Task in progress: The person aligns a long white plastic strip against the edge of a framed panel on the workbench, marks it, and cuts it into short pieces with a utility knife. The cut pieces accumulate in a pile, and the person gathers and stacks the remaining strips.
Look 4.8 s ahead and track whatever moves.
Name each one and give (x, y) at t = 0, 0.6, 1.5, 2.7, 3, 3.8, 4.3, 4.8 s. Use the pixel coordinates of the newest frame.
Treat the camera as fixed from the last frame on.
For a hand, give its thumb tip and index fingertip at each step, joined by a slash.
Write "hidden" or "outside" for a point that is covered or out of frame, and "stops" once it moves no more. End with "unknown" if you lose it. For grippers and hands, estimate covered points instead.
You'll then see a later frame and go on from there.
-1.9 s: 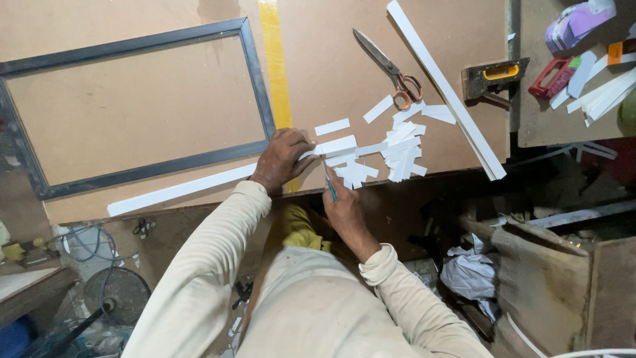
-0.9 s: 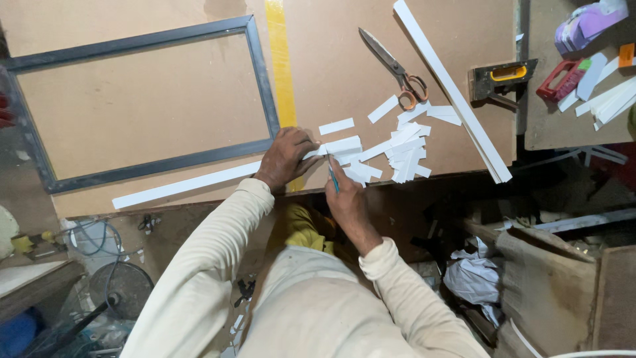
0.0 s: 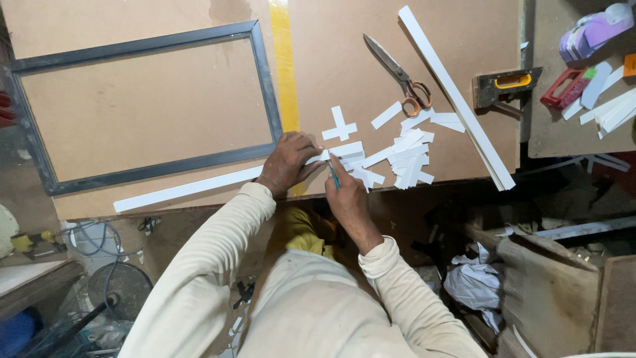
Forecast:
right hand: (331, 177)/(332, 153) (331, 176)/(334, 152) (338, 180)/(343, 157) (331, 178)/(332, 153) (330, 172)/(331, 149) (336, 176)/(337, 153) (332, 178)/(332, 155) (341, 183)/(346, 160)

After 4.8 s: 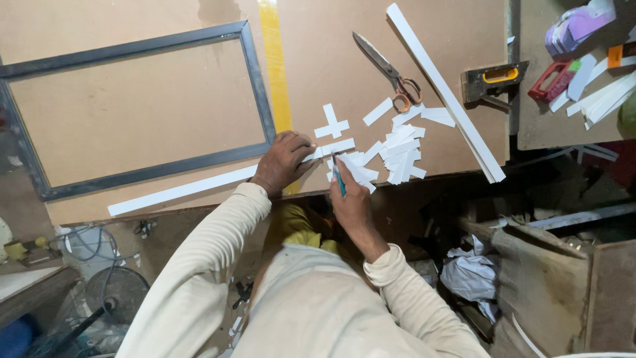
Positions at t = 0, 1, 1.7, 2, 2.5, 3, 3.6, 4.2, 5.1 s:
teal utility knife: (339, 181) (337, 181) (331, 186) (338, 175) (328, 173) (331, 183) (327, 170) (339, 177) (333, 184)
right hand: (334, 180)/(339, 157) (333, 180)/(335, 157) (328, 185)/(326, 161) (333, 174)/(336, 151) (325, 175)/(324, 152) (328, 185)/(328, 162) (323, 169)/(323, 145) (335, 175)/(339, 152) (330, 184)/(331, 163)

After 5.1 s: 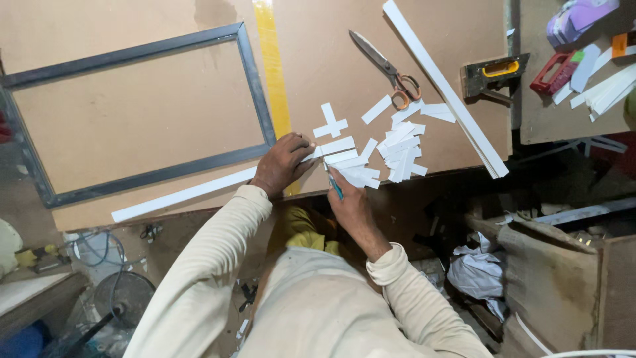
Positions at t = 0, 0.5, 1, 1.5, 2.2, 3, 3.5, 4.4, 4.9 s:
teal utility knife: (334, 184) (330, 175) (352, 208) (339, 174) (330, 181) (329, 173) (332, 193) (329, 174) (339, 186)
pile of short white offcuts: (359, 170) (359, 170) (364, 194) hidden hidden hidden hidden hidden hidden
right hand: (331, 184)/(330, 162) (325, 172)/(324, 147) (346, 208)/(362, 182) (333, 175)/(343, 153) (326, 180)/(328, 158) (326, 172)/(325, 150) (331, 189)/(331, 167) (325, 172)/(325, 149) (334, 183)/(338, 158)

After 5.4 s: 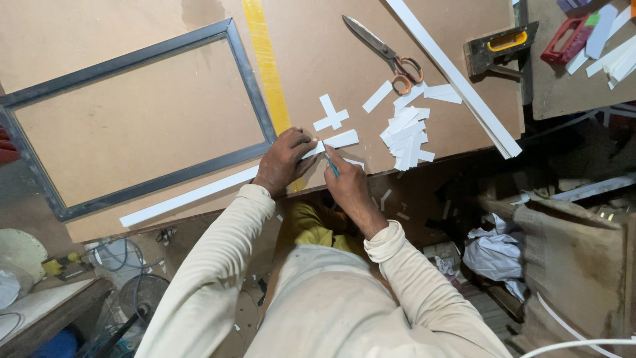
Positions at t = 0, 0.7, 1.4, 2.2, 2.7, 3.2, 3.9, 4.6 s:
teal utility knife: (332, 166) (332, 168) (342, 180) (337, 182) (332, 167) (343, 178) (338, 182) (349, 151)
fan of short white offcuts: (354, 164) (354, 164) (354, 164) (354, 164) (354, 164) (359, 155) (357, 161) (408, 210)
right hand: (326, 163)/(324, 140) (328, 167)/(328, 142) (336, 176)/(337, 152) (333, 182)/(333, 159) (328, 165)/(327, 140) (339, 176)/(342, 153) (336, 184)/(336, 159) (345, 151)/(352, 148)

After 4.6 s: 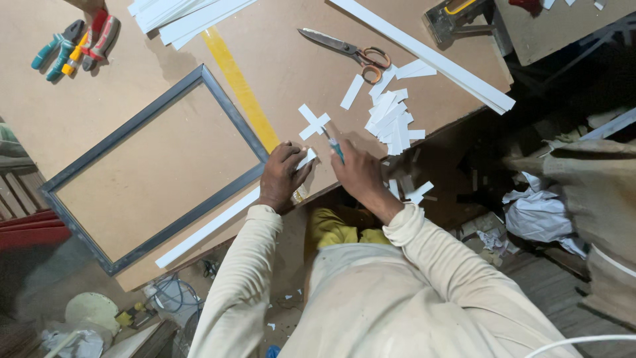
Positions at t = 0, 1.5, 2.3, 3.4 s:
teal utility knife: (337, 150) (327, 138) stops
bundle of long white strips: (237, 207) (221, 219) (346, 104) (433, 23)
left hand: (311, 165)/(305, 152) (267, 201)/(262, 184) (301, 116)/(310, 91) outside
right hand: (332, 151)/(340, 147) (311, 166)/(304, 162) (457, 124)/(451, 114) (496, 102)/(502, 98)

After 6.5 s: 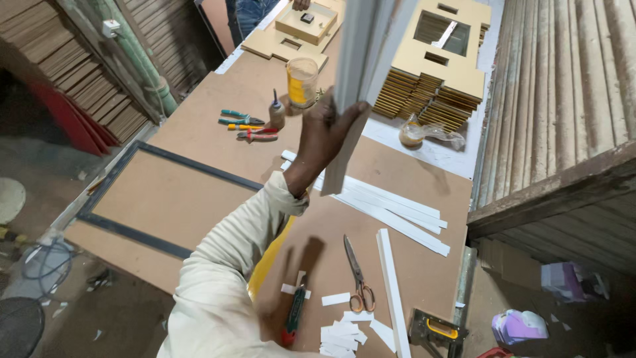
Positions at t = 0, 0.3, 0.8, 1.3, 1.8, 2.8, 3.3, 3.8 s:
thick bunch of long white strips: (363, 65) (252, 145) (166, 204) (128, 201) (98, 190) (164, 218) (176, 237) (184, 238)
left hand: (362, 107)/(355, 100) (286, 158)/(286, 150) (170, 199)/(198, 190) (134, 185)/(161, 175) (112, 185)/(160, 185) (167, 244)/(161, 242) (178, 264)/(178, 255) (185, 265)/(181, 258)

